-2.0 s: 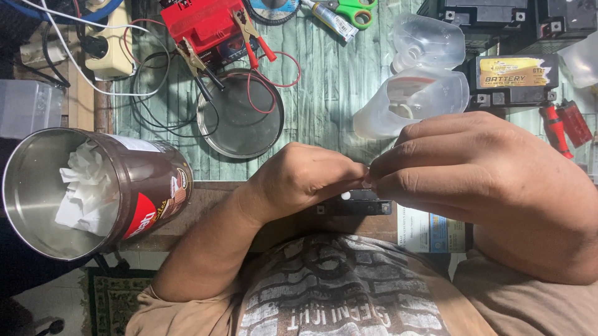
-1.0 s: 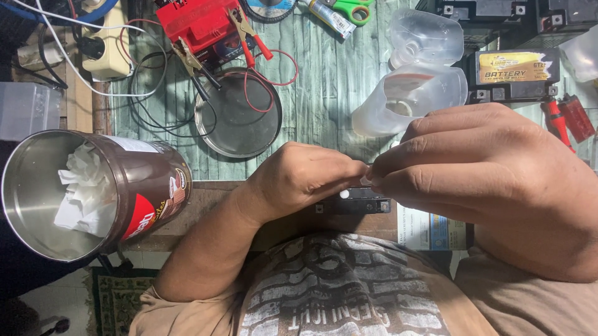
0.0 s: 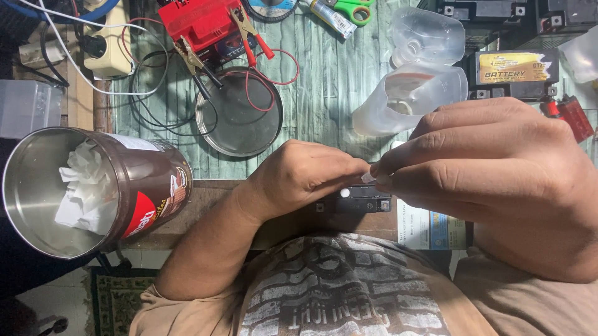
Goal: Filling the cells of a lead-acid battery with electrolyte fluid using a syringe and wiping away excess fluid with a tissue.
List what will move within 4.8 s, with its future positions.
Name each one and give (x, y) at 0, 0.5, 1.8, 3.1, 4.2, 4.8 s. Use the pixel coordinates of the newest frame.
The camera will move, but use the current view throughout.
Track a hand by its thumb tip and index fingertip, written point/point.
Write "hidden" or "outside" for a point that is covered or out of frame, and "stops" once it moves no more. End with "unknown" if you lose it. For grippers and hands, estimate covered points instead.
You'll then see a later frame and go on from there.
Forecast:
clear plastic syringe: (367, 177) (369, 177) (370, 176) (372, 175) (371, 175) (392, 172)
left hand: (360, 183)/(365, 169) (361, 182)/(368, 170) (362, 182)/(370, 169) (362, 181)/(370, 170) (363, 180)/(369, 171) (375, 186)/(384, 170)
right hand: (385, 182)/(391, 184) (387, 183)/(388, 180) (393, 187)/(385, 178) (405, 195)/(392, 183) (392, 187)/(390, 181) (418, 212)/(425, 165)

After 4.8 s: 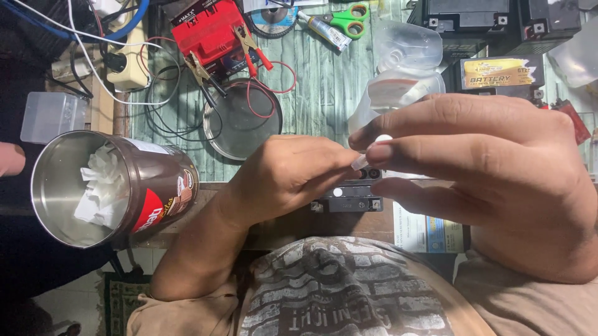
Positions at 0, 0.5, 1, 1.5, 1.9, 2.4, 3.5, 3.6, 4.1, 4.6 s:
clear plastic syringe: (362, 161) (489, 99) (451, 37) (441, 39) (434, 48) (433, 45) (439, 42) stops
left hand: (351, 176)/(361, 163) (447, 108)/(452, 104) (424, 65)/(429, 58) (422, 58)/(406, 69) (422, 68)/(411, 64) (418, 68)/(418, 56) (414, 65)/(416, 50) (413, 65)/(415, 50) (417, 61)/(420, 48) (415, 62)/(426, 45)
right hand: (380, 194)/(379, 150) (474, 105)/(523, 68) (434, 59)/outside (444, 48)/outside (433, 55)/outside (440, 53)/outside (421, 48)/outside (421, 48)/outside (421, 43)/outside (420, 45)/(456, 2)

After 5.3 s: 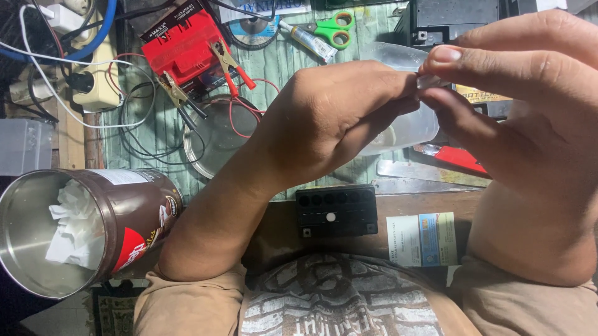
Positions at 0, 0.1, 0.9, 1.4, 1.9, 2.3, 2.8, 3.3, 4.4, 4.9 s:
clear plastic syringe: (429, 81) (428, 83) hidden hidden hidden hidden hidden hidden (342, 206) (343, 211)
left hand: (409, 107)/(424, 89) (409, 106)/(423, 90) (426, 196)/(442, 185) (366, 235)/(370, 214) (336, 216)/(350, 202) (334, 214)/(347, 201) (335, 211)/(343, 199) (333, 211)/(339, 202) (334, 213)/(347, 199) (335, 215)/(349, 201)
right hand: (417, 88)/(439, 57) (417, 87)/(437, 58) (508, 195)/(481, 164) (400, 239)/(388, 218) (364, 228)/(342, 218) (361, 229)/(340, 214) (360, 232)/(330, 210) (354, 230)/(340, 217) (351, 227)/(353, 222) (352, 228)/(370, 226)

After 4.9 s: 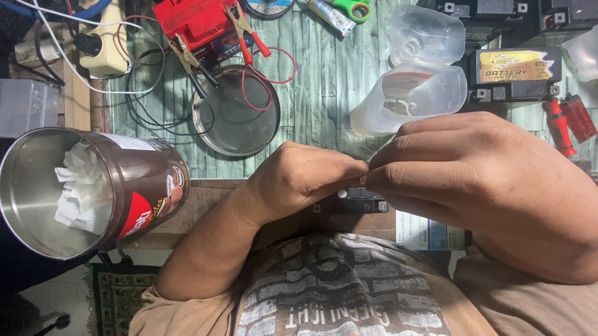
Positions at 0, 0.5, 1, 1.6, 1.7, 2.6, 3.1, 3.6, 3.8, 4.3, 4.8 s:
right hand: (376, 193)/(393, 193) (383, 195)/(385, 190) (384, 193)/(386, 188) (387, 193)/(382, 187) (387, 194)/(382, 186) (383, 190)/(391, 190) stops

